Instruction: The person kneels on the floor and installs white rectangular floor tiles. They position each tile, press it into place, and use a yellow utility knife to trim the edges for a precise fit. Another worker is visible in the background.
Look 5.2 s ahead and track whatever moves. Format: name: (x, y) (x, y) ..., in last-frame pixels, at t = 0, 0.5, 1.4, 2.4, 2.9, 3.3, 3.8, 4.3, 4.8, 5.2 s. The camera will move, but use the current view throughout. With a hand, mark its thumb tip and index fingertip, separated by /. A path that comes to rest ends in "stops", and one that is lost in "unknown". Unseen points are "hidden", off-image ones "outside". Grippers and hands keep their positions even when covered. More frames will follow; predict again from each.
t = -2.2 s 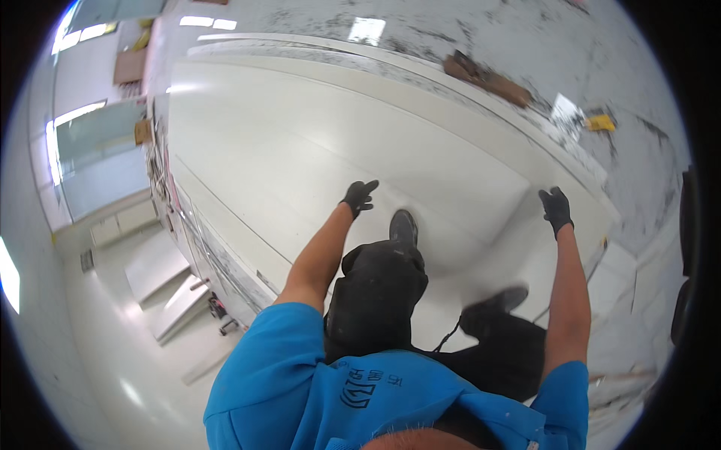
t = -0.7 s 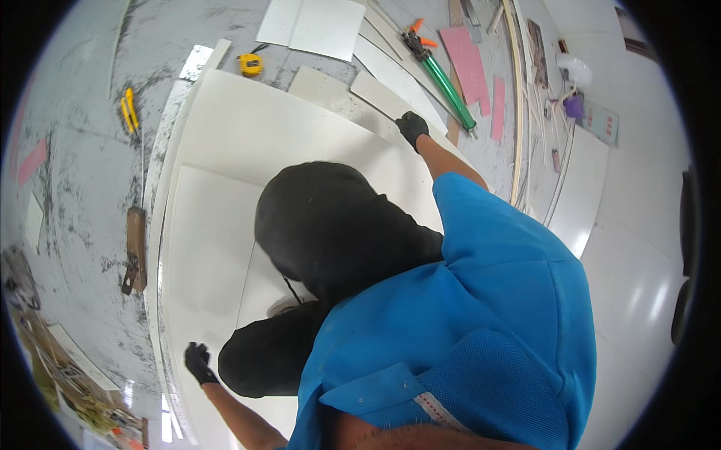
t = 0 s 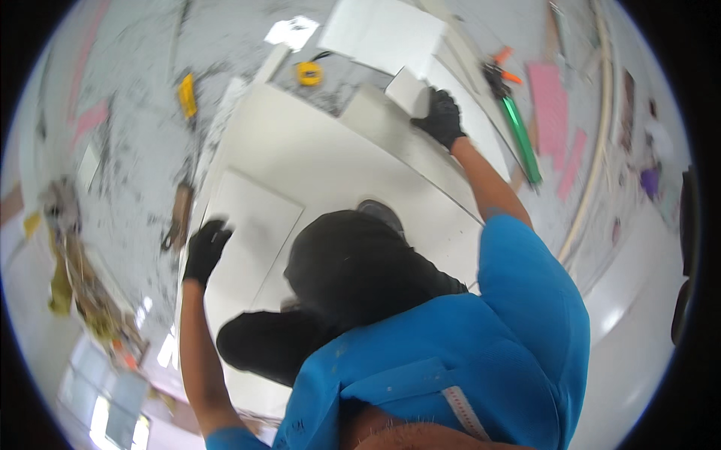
long white tile strip: (415, 97) (209, 135) (188, 262) (237, 366) (178, 271) (185, 255) (190, 239) (201, 214) (250, 220) (239, 224)
left hand: (230, 232)/(224, 219) (198, 138)/(209, 120) (153, 309)/(147, 295) (198, 344)/(193, 330) (195, 311)/(191, 298) (205, 301)/(201, 288) (208, 294)/(204, 281) (213, 285)/(211, 272) (250, 268)/(251, 268) (244, 277)/(216, 264)
right hand: (415, 121)/(435, 88) (227, 158)/(207, 81) (201, 259)/(190, 240) (177, 440)/(196, 428) (136, 318)/(144, 304) (137, 250)/(149, 244) (148, 204)/(158, 199) (180, 150)/(185, 146) (277, 117)/(285, 108) (260, 144)/(271, 135)

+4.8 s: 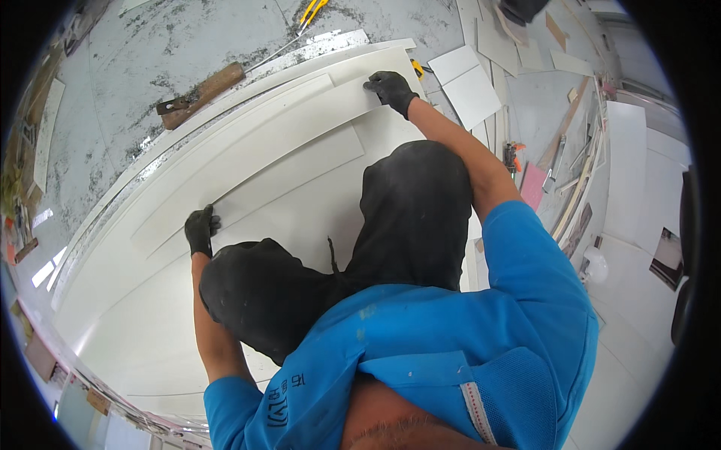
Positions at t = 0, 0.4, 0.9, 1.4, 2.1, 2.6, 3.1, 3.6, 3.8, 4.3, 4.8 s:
long white tile strip: (257, 152) (244, 148) (247, 147) (246, 147) (238, 153) (238, 152) (241, 157) (231, 163) stops
left hand: (208, 206)/(206, 210) (194, 214)/(178, 178) (186, 213)/(176, 179) (188, 213)/(177, 179) (189, 210)/(180, 175) (187, 209)/(179, 176) (199, 203)/(185, 171) (200, 199)/(187, 167) stops
right hand: (362, 84)/(367, 84) (332, 92)/(342, 93) (332, 91)/(341, 95) (336, 90)/(343, 96) (340, 88)/(345, 93) (339, 87)/(344, 93) (359, 86)/(363, 92) (364, 84)/(368, 89) (366, 84)/(370, 89) (369, 85)/(371, 89) (372, 83)/(373, 87)

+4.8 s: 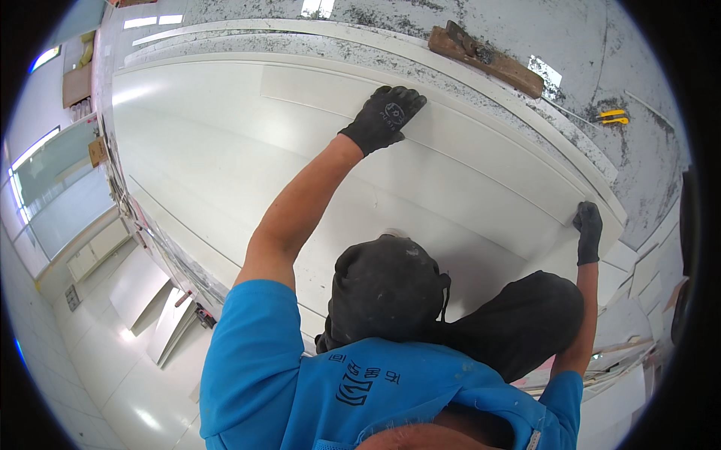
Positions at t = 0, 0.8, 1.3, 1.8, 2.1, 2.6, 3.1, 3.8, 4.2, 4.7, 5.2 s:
long white tile strip: (448, 132) (438, 136) (448, 135) (450, 136) (449, 135) (446, 134) (426, 126) (419, 157) (425, 168) (410, 131) (387, 109)
yellow utility knife: (613, 117) (613, 117) (613, 117) (613, 117) (613, 117) (613, 117) (613, 117) (613, 117) (602, 128) (544, 89) (287, 64)
left hand: (401, 136)/(424, 98) (323, 109)/(277, 80) (306, 105)/(265, 79) (303, 101)/(262, 76) (303, 103)/(262, 78) (308, 103)/(267, 78) (334, 103)/(288, 78) (308, 130)/(273, 99) (320, 123)/(273, 92) (340, 116)/(285, 85) (354, 113)/(297, 82)
right hand: (582, 204)/(579, 207) (577, 209)/(576, 213) (572, 202)/(570, 207) (574, 205)/(572, 207) (573, 206)/(572, 208) (571, 203)/(569, 205) (572, 309)/(565, 302) (598, 145)/(601, 144) (605, 131)/(606, 123) (531, 84)/(533, 72) (289, 72)/(301, 63)

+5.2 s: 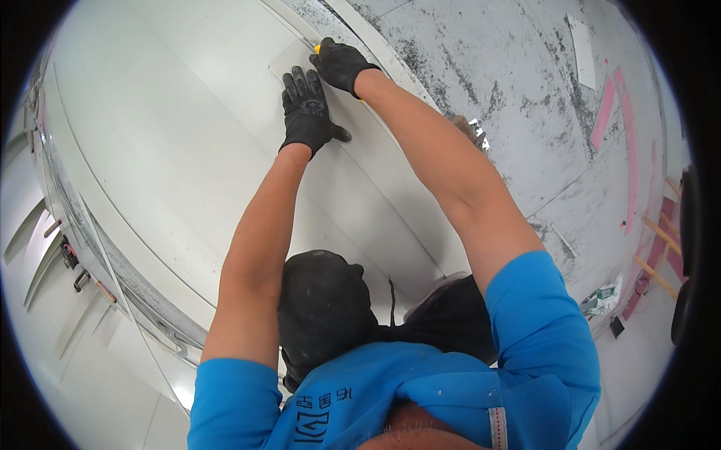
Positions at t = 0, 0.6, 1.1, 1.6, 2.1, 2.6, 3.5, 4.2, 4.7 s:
long white tile strip: (377, 152) (380, 161) (364, 160) (363, 168) (354, 172) (344, 168) (350, 162) (385, 182) (380, 164)
yellow utility knife: (318, 49) (360, 98) (396, 146) (437, 210) (450, 239) (471, 269) (503, 315) (460, 246) (401, 129)
left hand: (343, 135)/(308, 71) (345, 135)/(309, 70) (328, 123)/(295, 60) (305, 112)/(279, 57) (283, 103)/(262, 52) (268, 93)/(249, 44) (261, 99)/(240, 51) (359, 162)/(326, 96) (371, 161)/(322, 100)
right hand: (311, 57)/(324, 53) (334, 72)/(341, 73) (400, 151)/(401, 153) (436, 217)/(436, 213) (446, 244)/(448, 239) (466, 277)/(466, 270) (489, 314)/(499, 307) (451, 246)/(453, 247) (393, 141)/(397, 131)

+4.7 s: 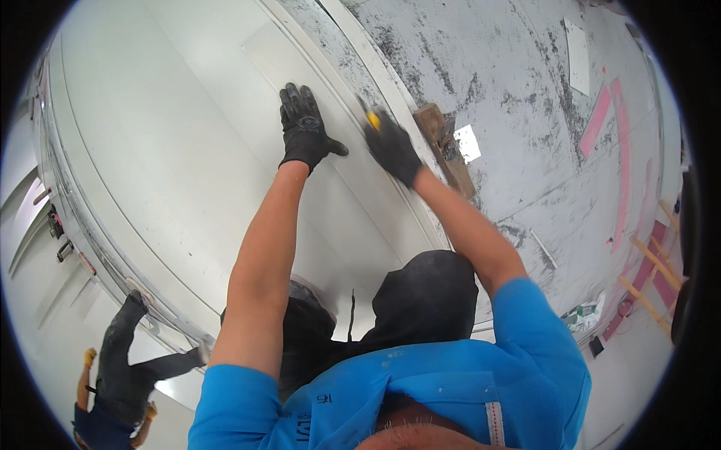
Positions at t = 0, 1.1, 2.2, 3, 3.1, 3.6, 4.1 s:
long white tile strip: (351, 152) hidden (351, 179) (341, 147) (345, 149) (343, 156) (348, 175)
yellow utility knife: (373, 119) hidden (427, 252) (335, 89) (310, 58) (381, 164) (428, 250)
right hand: (365, 130)/(370, 122) (324, 84)/(330, 80) (429, 263)/(429, 258) (332, 93)/(336, 87) (314, 70)/(318, 63) (307, 88)/(313, 87) (429, 262)/(429, 249)

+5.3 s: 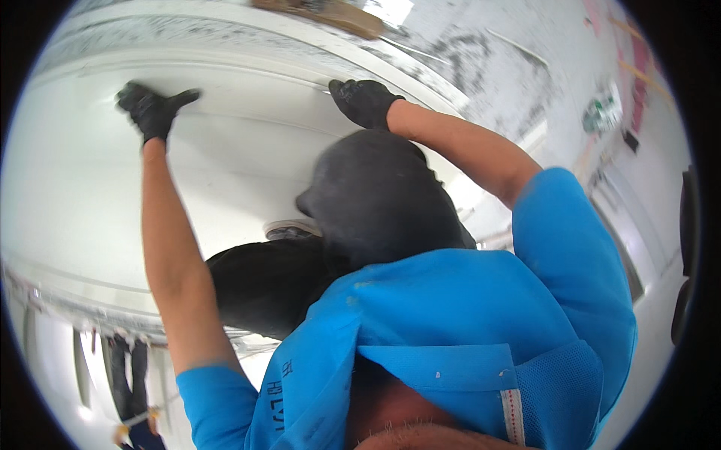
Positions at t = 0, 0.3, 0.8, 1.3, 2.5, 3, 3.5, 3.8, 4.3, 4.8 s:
long white tile strip: (248, 96) (250, 100) (252, 92) (244, 99) (166, 90) (178, 103) (179, 107) (159, 92) (105, 124) (88, 101)
yellow utility knife: (328, 89) (338, 91) (355, 95) (382, 110) (144, 64) (129, 71) (136, 68) (217, 85) (124, 91) (183, 79)
left hand: (195, 92)/(128, 83) (185, 92)/(121, 85) (193, 89)/(125, 83) (177, 94)/(116, 87) (162, 86)/(98, 87) (166, 89)/(110, 91) (174, 86)/(117, 86) (151, 92)/(101, 86) (45, 143)/(42, 139) (52, 129)/(46, 136)
right hand: (338, 95)/(336, 90) (480, 160)/(481, 154) (355, 101)/(352, 84) (396, 120)/(390, 110) (141, 74)/(153, 53) (122, 80)/(136, 63) (132, 79)/(139, 59) (215, 112)/(218, 60) (125, 105)/(113, 64) (179, 99)/(177, 52)

